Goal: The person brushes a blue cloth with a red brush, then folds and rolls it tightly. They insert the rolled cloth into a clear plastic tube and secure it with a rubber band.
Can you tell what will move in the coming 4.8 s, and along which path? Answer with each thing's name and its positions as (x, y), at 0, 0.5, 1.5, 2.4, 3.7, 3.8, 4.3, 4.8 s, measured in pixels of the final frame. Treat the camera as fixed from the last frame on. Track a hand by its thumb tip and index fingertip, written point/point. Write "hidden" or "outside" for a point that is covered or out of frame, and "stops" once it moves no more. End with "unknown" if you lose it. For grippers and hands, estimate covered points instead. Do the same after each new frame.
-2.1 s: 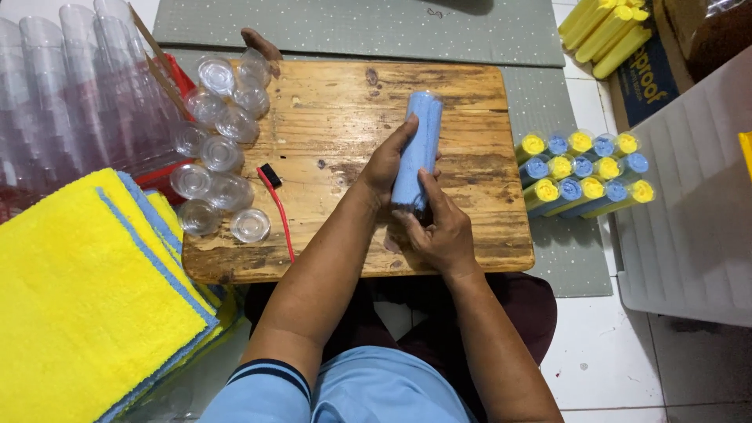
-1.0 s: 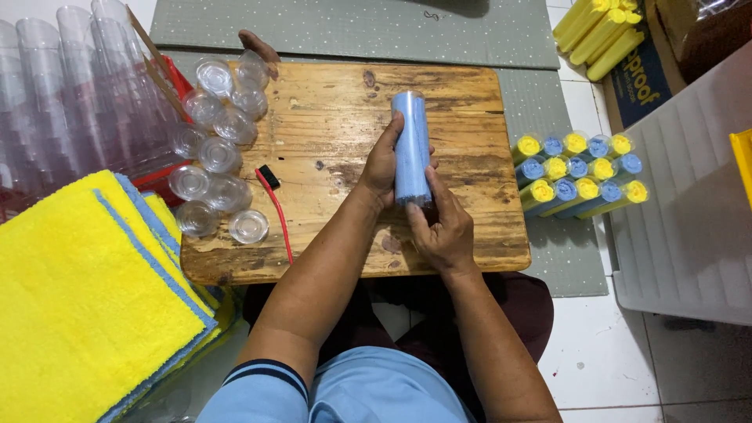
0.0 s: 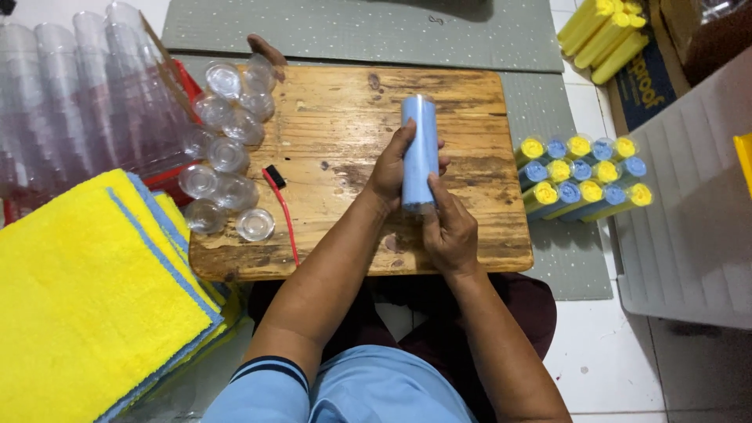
clear plastic tube with rolled blue cloth: (418, 154) (407, 162) (381, 149) stops
clear round plastic lid: (255, 223) (255, 223) (255, 223) (247, 228) (249, 232) (246, 232) (263, 232) (286, 233)
left hand: (411, 118)/(418, 130) (394, 141)/(410, 135) (340, 244)/(333, 230) (248, 245)/(218, 224) (247, 241)/(223, 212) (245, 241)/(224, 211) (274, 250)/(255, 211) (292, 246)/(278, 205)
right hand: (427, 206)/(429, 179) (420, 134)/(409, 147) (365, 128)/(371, 116) (248, 244)/(245, 240) (255, 237)/(258, 236) (254, 237)/(255, 235) (268, 243)/(264, 242) (286, 236)/(278, 236)

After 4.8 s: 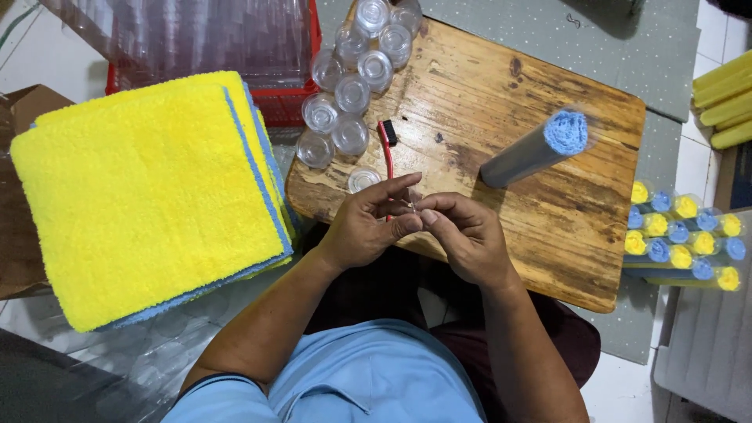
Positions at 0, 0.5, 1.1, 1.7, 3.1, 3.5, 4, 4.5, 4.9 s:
clear round plastic lid: (408, 206) (431, 221) (435, 227) (452, 227) (583, 128) (575, 136) (572, 138) (579, 139) (577, 143)
left hand: (422, 224)/(418, 176) (417, 211)/(439, 183) (421, 207)/(438, 192) (436, 208)/(454, 195) (568, 150)/(588, 102) (560, 132)/(589, 108) (558, 125)/(592, 117) (579, 116)/(587, 130) (572, 122)/(582, 112)
right hand: (425, 213)/(416, 210) (434, 209)/(445, 180) (447, 210)/(455, 190) (467, 218)/(470, 199) (601, 116)/(600, 101) (589, 121)/(588, 110) (586, 122)/(586, 112) (604, 125)/(592, 110) (607, 138)/(596, 115)

